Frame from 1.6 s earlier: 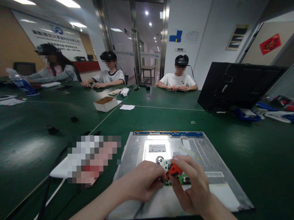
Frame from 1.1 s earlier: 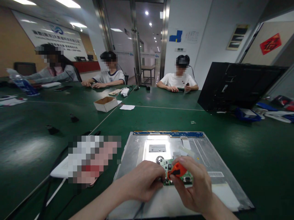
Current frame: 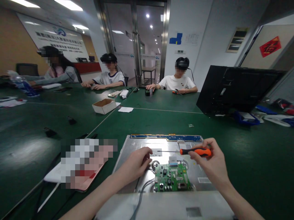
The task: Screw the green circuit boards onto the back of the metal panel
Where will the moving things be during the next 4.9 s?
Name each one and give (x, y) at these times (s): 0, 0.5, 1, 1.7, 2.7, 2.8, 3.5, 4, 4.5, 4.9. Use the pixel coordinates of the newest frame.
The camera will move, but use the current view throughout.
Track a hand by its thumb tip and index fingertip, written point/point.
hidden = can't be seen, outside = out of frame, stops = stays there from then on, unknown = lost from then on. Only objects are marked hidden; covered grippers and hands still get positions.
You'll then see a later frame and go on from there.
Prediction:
orange and black screwdriver: (187, 152) (193, 144) (198, 144) (197, 144) (199, 128) (201, 128) (194, 147) (191, 148) stops
left hand: (150, 159)/(152, 158) (156, 154)/(155, 157) (165, 153)/(166, 155) (182, 163)/(184, 164) (185, 169)/(183, 166) (182, 168)/(183, 166) (180, 166)/(183, 167) stops
right hand: (188, 151)/(203, 149) (195, 142)/(203, 143) (202, 140)/(207, 145) (201, 141)/(207, 145) (192, 128)/(201, 123) (195, 129)/(205, 123) (194, 149)/(192, 142) (192, 149)/(189, 147) (189, 150)/(189, 149) (191, 152)/(190, 149)

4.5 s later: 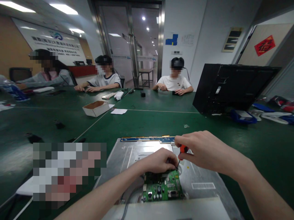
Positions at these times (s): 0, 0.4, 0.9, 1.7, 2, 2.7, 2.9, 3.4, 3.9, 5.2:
right hand: (181, 154)/(181, 152) (183, 155)/(182, 153) (182, 155)/(182, 154) (182, 153)/(182, 151) (186, 154)/(183, 154) (181, 153)/(183, 151) (185, 159)/(181, 156) (186, 158)/(178, 153) (186, 155)/(179, 148) (185, 153)/(180, 148)

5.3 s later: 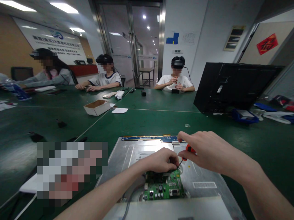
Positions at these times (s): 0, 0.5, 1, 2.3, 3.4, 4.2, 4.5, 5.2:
right hand: (183, 152)/(182, 145) (185, 151)/(181, 143) (186, 151)/(181, 143) (189, 153)/(182, 147) (187, 152)/(185, 151) (182, 149)/(184, 145) (184, 147)/(181, 143) (182, 152)/(182, 148)

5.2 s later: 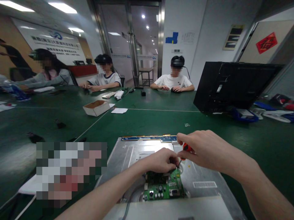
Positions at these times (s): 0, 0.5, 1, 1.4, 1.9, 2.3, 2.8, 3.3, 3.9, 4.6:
right hand: (182, 151)/(182, 148) (180, 152)/(183, 151) (184, 152)/(183, 150) (187, 152)/(185, 152) (189, 152)/(185, 151) (185, 151)/(185, 150) (186, 151)/(185, 150) (188, 152)/(185, 150) (188, 154)/(184, 150) (186, 150)/(183, 147)

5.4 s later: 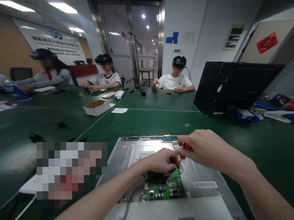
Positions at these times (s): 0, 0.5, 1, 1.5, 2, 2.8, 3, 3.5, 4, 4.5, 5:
right hand: (179, 149)/(183, 149) (179, 158)/(181, 153) (181, 155)/(179, 152) (186, 155)/(181, 152) (186, 155)/(182, 152) (181, 152)/(182, 149) (184, 151)/(182, 149) (182, 149)/(184, 150) (181, 154)/(181, 152) (185, 158)/(181, 152) (186, 154)/(183, 151)

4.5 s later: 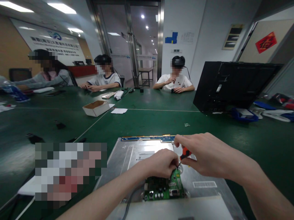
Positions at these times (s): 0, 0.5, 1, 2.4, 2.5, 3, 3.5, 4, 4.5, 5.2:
right hand: (185, 158)/(180, 152) (186, 154)/(183, 151) (184, 149)/(183, 147) (183, 150)/(183, 146) (186, 151)/(182, 147) (181, 147)/(184, 147) (179, 148)/(183, 144) (184, 154)/(181, 148) (188, 155)/(183, 151) (186, 157)/(181, 150)

